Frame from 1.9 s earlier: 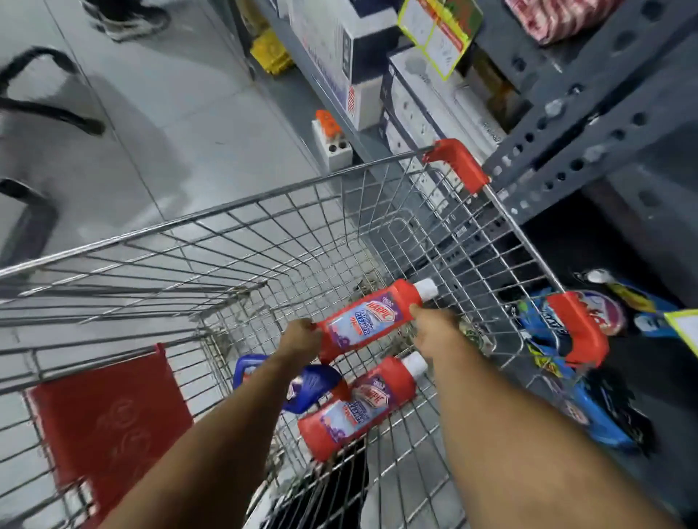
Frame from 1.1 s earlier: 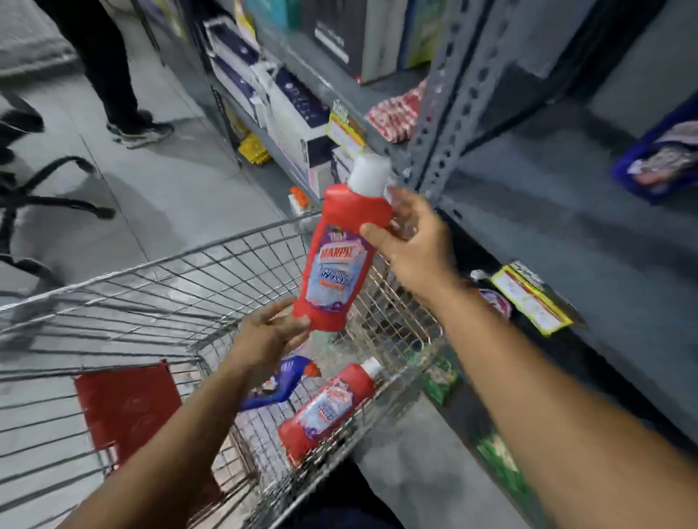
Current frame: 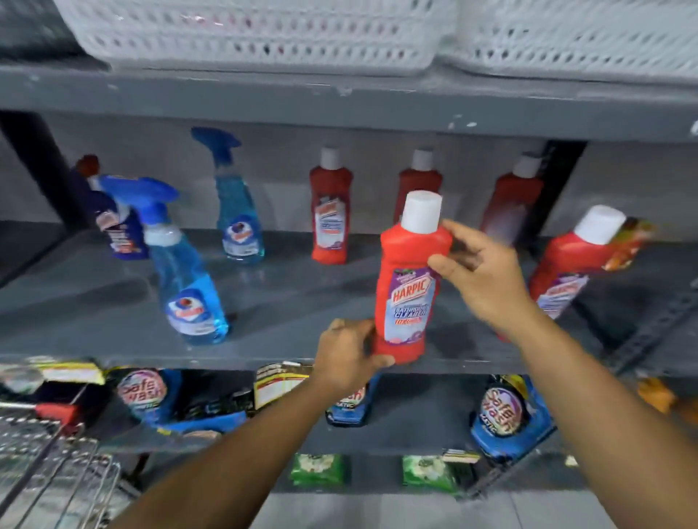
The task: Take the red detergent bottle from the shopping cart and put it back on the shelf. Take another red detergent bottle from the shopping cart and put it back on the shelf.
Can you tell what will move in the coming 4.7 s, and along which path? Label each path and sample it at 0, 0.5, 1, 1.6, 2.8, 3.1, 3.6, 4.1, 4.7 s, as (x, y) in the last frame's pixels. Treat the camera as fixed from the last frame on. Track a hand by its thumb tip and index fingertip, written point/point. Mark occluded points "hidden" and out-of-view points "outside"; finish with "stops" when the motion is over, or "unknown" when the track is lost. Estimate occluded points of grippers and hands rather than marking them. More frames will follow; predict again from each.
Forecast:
red Harpic bottle with white cap: (410, 284) (472, 272) (391, 317) stops
red Harpic bottle with white cap: outside outside outside outside outside outside (126, 312) (376, 277) (378, 296)
left hand: (394, 359)/(381, 332) (441, 334)/(424, 312) (174, 408)/(173, 393) outside outside outside (145, 431)/(141, 376) (378, 342)/(357, 311) (140, 378)/(140, 368)
right hand: (430, 263)/(442, 218) (484, 260)/(491, 225) (318, 332)/(312, 319) outside outside outside (98, 315)/(97, 254) (380, 268)/(389, 227) (230, 286)/(217, 273)

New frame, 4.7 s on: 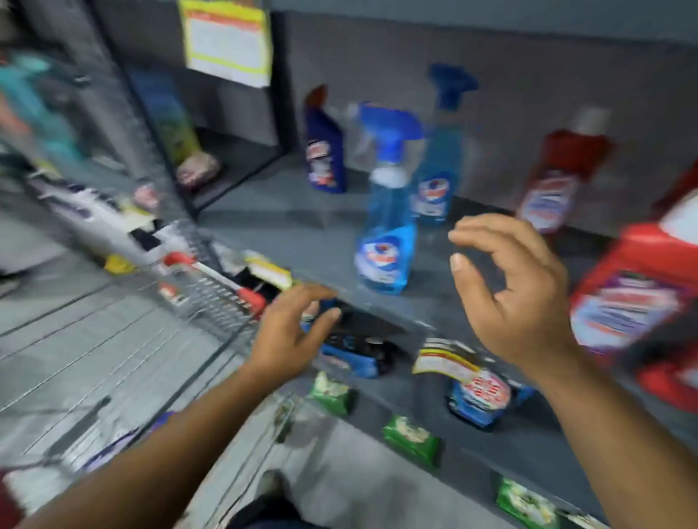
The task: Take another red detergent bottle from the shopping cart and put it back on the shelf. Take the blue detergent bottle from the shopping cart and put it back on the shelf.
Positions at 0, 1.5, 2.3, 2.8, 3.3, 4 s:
dark blue Harpic bottle with orange cap: (129, 440) (135, 429) (118, 211) (267, 197) (282, 197) (268, 194)
left hand: (336, 307)/(335, 297) (96, 459)/(100, 450) (150, 281)/(146, 253) (282, 246)/(283, 229) (283, 244)/(279, 213) (257, 226)/(270, 220)
right hand: (466, 252)/(456, 233) (128, 421)/(143, 415) (120, 207)/(143, 182) (279, 196)/(295, 186) (294, 213)/(330, 178) (283, 232)/(292, 225)

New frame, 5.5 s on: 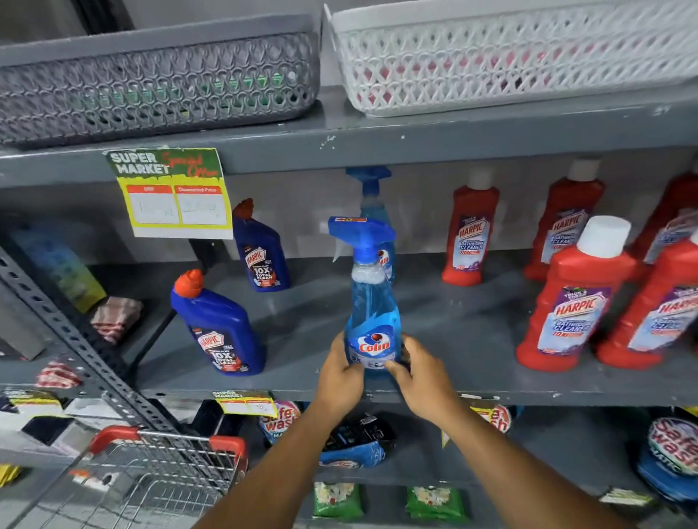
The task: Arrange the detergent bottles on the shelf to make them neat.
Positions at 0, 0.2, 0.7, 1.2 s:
red Harpic bottle with white cap: (575, 301) (575, 301) (548, 303) (475, 311)
left hand: (360, 367)/(365, 334) (358, 367)/(342, 326) (538, 365)/(530, 314) (488, 376)/(491, 327)
right hand: (387, 360)/(389, 336) (393, 364)/(395, 333) (565, 357)/(571, 321) (514, 366)/(513, 333)

